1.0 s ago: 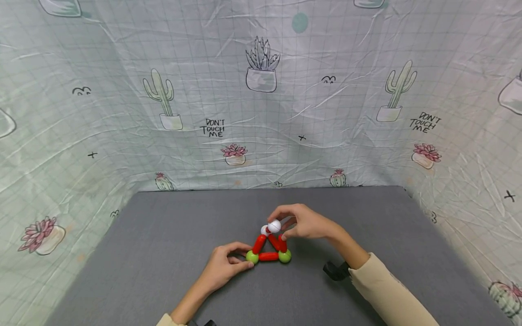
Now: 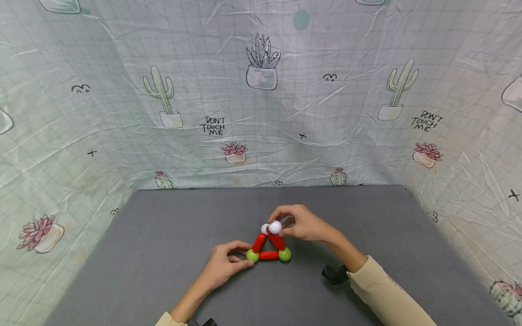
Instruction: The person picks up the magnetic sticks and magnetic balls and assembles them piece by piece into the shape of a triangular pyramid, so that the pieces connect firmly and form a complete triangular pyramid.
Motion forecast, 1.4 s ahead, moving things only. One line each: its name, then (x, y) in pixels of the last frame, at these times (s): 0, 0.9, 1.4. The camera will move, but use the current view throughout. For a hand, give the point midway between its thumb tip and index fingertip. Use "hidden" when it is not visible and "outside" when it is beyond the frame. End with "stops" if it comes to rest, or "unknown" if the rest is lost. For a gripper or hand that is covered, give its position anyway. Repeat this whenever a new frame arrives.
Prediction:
right hand: (272, 231) (264, 236) (260, 241)

